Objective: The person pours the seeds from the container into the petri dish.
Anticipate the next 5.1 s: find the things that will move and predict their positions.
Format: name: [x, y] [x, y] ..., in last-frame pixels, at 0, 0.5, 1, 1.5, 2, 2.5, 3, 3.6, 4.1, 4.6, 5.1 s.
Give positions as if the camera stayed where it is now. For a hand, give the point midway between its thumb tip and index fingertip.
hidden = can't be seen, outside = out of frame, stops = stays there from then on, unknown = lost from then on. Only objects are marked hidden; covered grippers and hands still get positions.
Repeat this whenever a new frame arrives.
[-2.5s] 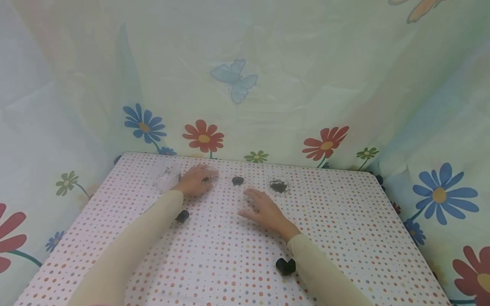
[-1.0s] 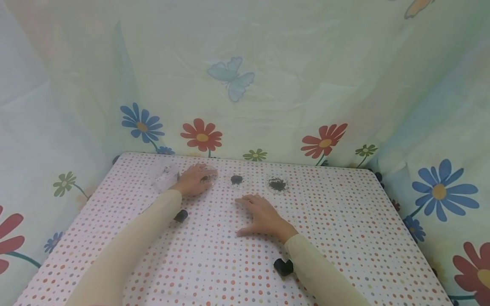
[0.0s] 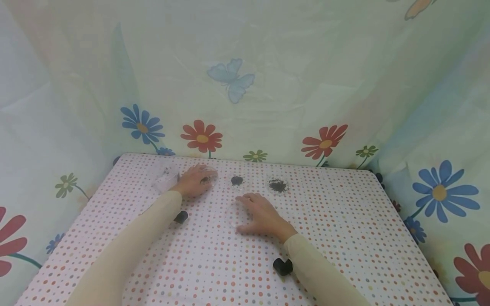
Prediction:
clear petri dish lid: [247, 212] [247, 209] [247, 202] [244, 197] [244, 192] [241, 188] [241, 186] [240, 184] stops
right hand: [247, 213] [249, 209] [251, 202] [252, 196] [251, 191] [248, 187] [248, 186] [248, 185] stops

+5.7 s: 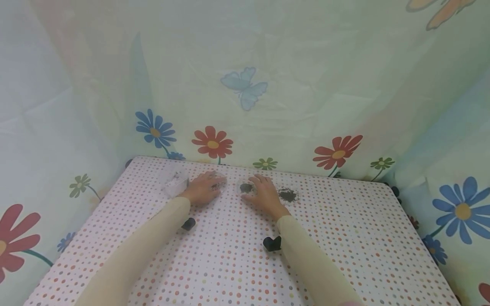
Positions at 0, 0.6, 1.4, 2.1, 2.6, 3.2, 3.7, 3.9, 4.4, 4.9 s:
right hand: [256, 187] [256, 187] [254, 186] [269, 189] [280, 195] [286, 200] [294, 207] [295, 210] [297, 217] [298, 228]

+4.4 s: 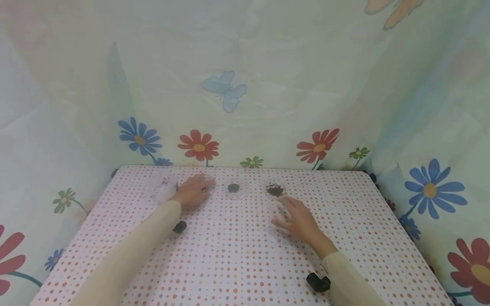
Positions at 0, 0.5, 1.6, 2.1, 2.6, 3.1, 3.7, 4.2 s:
right hand: [286, 210] [287, 221] [287, 228] [287, 227] [288, 227] [288, 225] [287, 222] [286, 220]

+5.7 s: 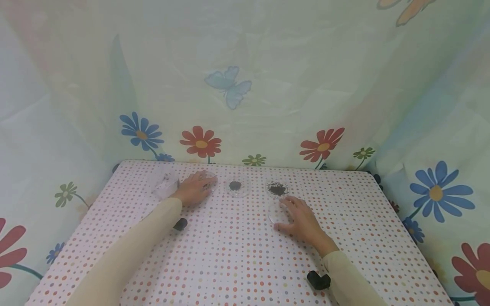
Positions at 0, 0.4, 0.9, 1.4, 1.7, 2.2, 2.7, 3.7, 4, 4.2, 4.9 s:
clear petri dish lid: [279, 212] [280, 210] [280, 208] [280, 206] [280, 205] [279, 203] [279, 202] [279, 198] stops
right hand: [288, 212] [288, 210] [289, 209] [289, 207] [289, 206] [289, 204] [289, 203] [288, 200] stops

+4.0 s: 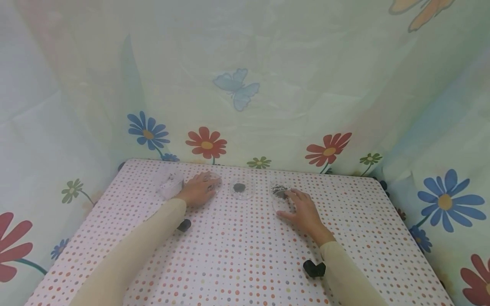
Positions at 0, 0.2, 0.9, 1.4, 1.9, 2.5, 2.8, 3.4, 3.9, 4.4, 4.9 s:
clear petri dish lid: [283, 201] [283, 200] [282, 198] [283, 196] [282, 195] [282, 193] stops
right hand: [292, 202] [292, 202] [292, 200] [293, 198] [293, 197] [293, 195] [292, 193] [291, 192] [289, 190] unknown

